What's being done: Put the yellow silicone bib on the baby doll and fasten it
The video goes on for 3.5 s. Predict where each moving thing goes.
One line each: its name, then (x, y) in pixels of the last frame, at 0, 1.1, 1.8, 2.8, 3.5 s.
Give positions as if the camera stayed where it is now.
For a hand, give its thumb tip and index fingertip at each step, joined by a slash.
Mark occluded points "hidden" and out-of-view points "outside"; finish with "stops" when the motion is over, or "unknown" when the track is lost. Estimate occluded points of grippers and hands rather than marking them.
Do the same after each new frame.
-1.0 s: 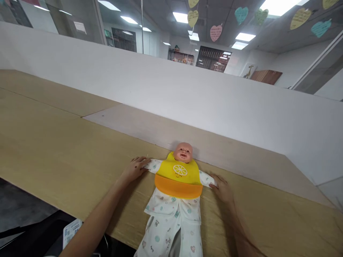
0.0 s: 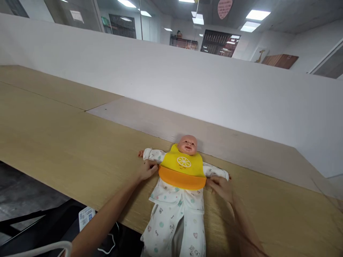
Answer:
left hand: (158, 168)/(156, 174) (161, 184)/(158, 187) (156, 154)/(158, 153) (163, 158)/(164, 160) (164, 152)/(165, 152)
right hand: (207, 180)/(209, 186) (197, 195)/(191, 189) (197, 194)/(192, 190) (204, 184)/(198, 179) (216, 178)/(209, 175)

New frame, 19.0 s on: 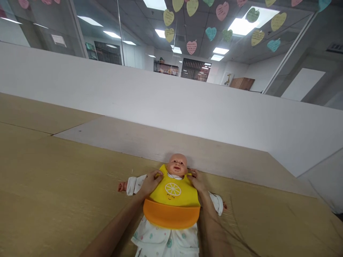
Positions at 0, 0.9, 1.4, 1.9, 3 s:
left hand: (161, 176)/(163, 177) (160, 176)/(163, 176) (160, 175)/(162, 175) (150, 178)/(152, 178) (152, 178)/(151, 180)

